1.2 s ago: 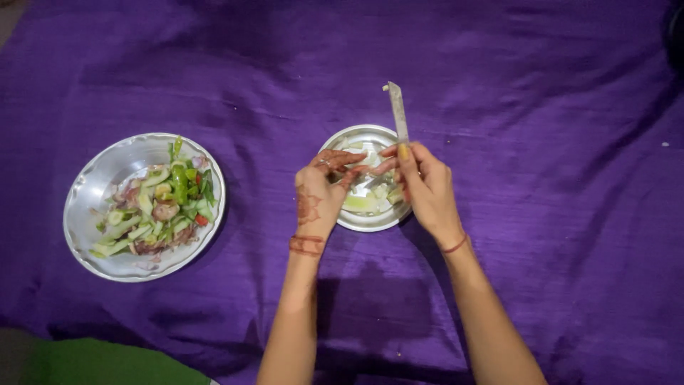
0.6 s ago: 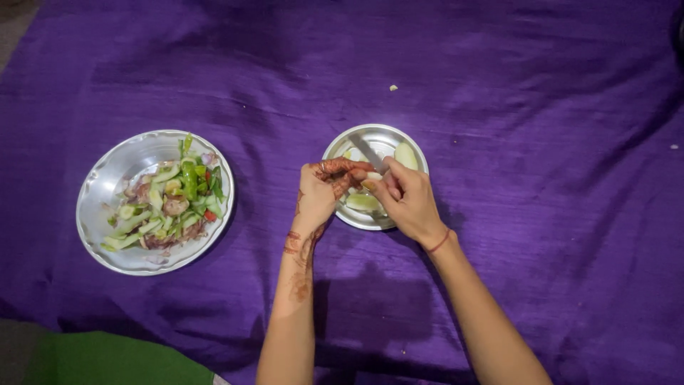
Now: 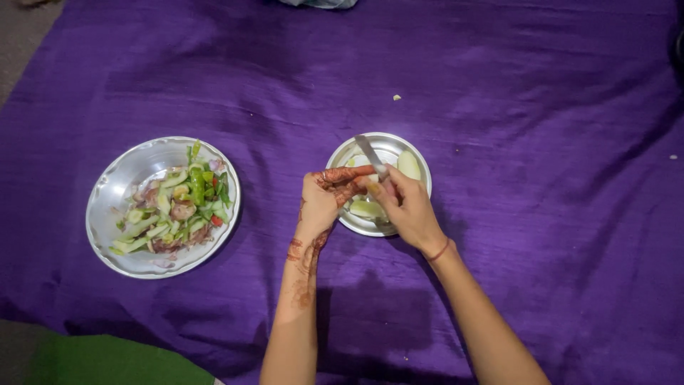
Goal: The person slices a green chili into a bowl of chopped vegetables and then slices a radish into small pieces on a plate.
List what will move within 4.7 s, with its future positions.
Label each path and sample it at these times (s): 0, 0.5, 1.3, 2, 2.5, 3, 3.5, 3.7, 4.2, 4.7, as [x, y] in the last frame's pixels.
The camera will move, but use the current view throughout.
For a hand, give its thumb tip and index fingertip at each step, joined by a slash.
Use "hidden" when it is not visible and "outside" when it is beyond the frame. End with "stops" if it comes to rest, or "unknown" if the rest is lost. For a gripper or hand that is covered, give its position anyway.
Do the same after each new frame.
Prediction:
small kitchen knife: [377, 165] [365, 171] [396, 156] [388, 164] [374, 180] [393, 162] [408, 165] [409, 166] [395, 173] [390, 170]
pale green radish wedge: [367, 209] [367, 209] [364, 214] [354, 169] [365, 172] [378, 175] [383, 178] [385, 179] [390, 179] [397, 179]
left hand: [365, 181]/[369, 168] [359, 176]/[359, 160] [363, 221]/[365, 202] [352, 177]/[350, 164] [347, 175]/[353, 161] [374, 180]/[379, 158] [376, 185]/[378, 163] [377, 187]/[379, 165] [380, 188]/[378, 172] [387, 189]/[384, 172]
right hand: [369, 184]/[364, 182] [384, 175]/[383, 211] [413, 152]/[397, 188] [376, 194]/[392, 189] [366, 221]/[387, 198] [382, 188]/[388, 180] [384, 184]/[405, 168] [387, 187]/[407, 166] [387, 183]/[402, 167] [392, 182]/[398, 161]

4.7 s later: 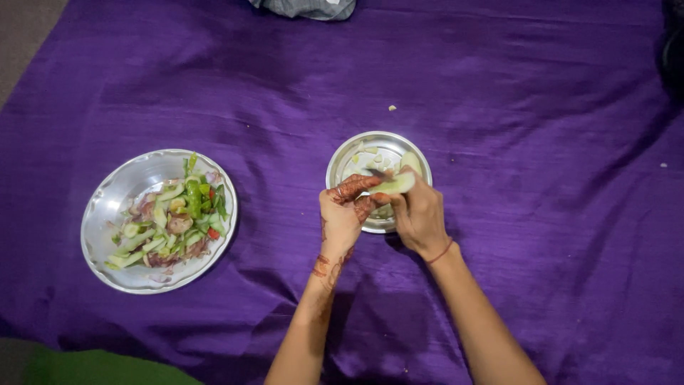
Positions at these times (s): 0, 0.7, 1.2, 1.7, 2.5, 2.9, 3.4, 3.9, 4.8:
small kitchen knife: [386, 176] [381, 171] [378, 178] [378, 161] [379, 163] [381, 170] stops
pale green radish wedge: [393, 185] [392, 180] [392, 183] [367, 172] [371, 177] [373, 178] [377, 183] stops
left hand: [384, 195]/[380, 178] [378, 188]/[377, 160] [380, 190]/[377, 156] [360, 177]/[358, 162] [364, 179]/[361, 174] [366, 180]/[365, 177] stops
right hand: [388, 188]/[394, 167] [374, 195]/[375, 204] [385, 192]/[371, 213] [399, 169]/[381, 198] [378, 189]/[361, 189] [383, 183]/[378, 207] [381, 188]/[363, 201] [378, 188]/[370, 203] [377, 186]/[380, 207]

